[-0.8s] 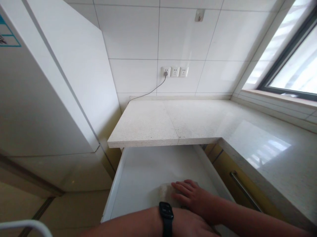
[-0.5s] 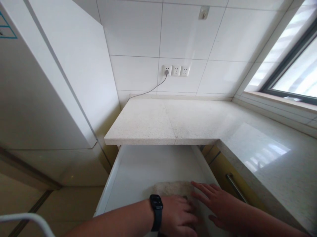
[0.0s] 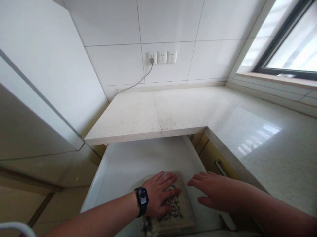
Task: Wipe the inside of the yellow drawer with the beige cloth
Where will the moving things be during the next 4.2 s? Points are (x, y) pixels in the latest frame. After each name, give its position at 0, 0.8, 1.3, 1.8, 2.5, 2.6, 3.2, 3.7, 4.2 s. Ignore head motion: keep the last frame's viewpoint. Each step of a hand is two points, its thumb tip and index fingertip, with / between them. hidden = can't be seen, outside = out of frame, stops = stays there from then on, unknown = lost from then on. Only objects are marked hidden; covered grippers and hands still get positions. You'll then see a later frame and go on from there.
beige patterned cloth: (168, 203) (175, 162) (164, 155) (178, 180) (179, 181) (178, 180) (178, 180) (178, 181) (178, 183)
left hand: (174, 213)/(182, 193) (182, 162)/(186, 153) (173, 152)/(173, 143) (193, 190)/(197, 171) (194, 189)/(198, 171) (195, 189)/(198, 170) (194, 189)/(198, 171) (195, 190)/(199, 171) (196, 191)/(200, 171)
right hand: (201, 201)/(188, 187) (203, 181)/(196, 176) (202, 175)/(194, 170) (201, 179)/(197, 176) (201, 183)/(196, 179) (201, 184)/(196, 179) (201, 186)/(195, 180) stops

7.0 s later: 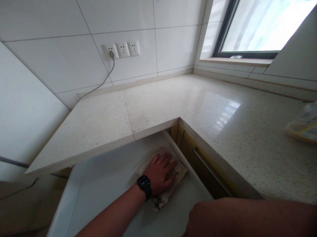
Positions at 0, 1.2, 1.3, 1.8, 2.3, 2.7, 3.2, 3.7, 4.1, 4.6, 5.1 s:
beige patterned cloth: (163, 176) (158, 174) (154, 163) (147, 155) (147, 204) (101, 212) (166, 190) (159, 155) (151, 145) (153, 156) (156, 170)
left hand: (175, 178)/(178, 162) (168, 177)/(174, 163) (162, 162)/(165, 151) (157, 153)/(157, 143) (157, 222)/(169, 198) (109, 223)/(123, 200) (178, 201)/(186, 181) (166, 153)/(166, 142) (158, 141)/(154, 133) (162, 153)/(160, 142) (168, 166)/(167, 152)

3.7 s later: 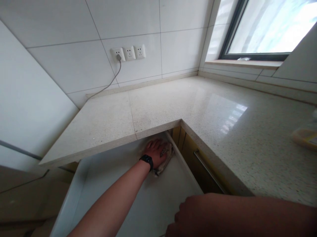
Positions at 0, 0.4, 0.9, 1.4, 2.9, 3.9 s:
beige patterned cloth: (159, 155) (153, 146) (154, 157) (156, 170) (156, 166) (152, 165)
left hand: (166, 154)/(167, 143) (160, 141)/(156, 134) (162, 154)/(161, 143) (167, 167)/(167, 153) (168, 164)/(168, 151) (159, 190)/(162, 183)
right hand: outside outside outside outside outside (165, 201)/(166, 193)

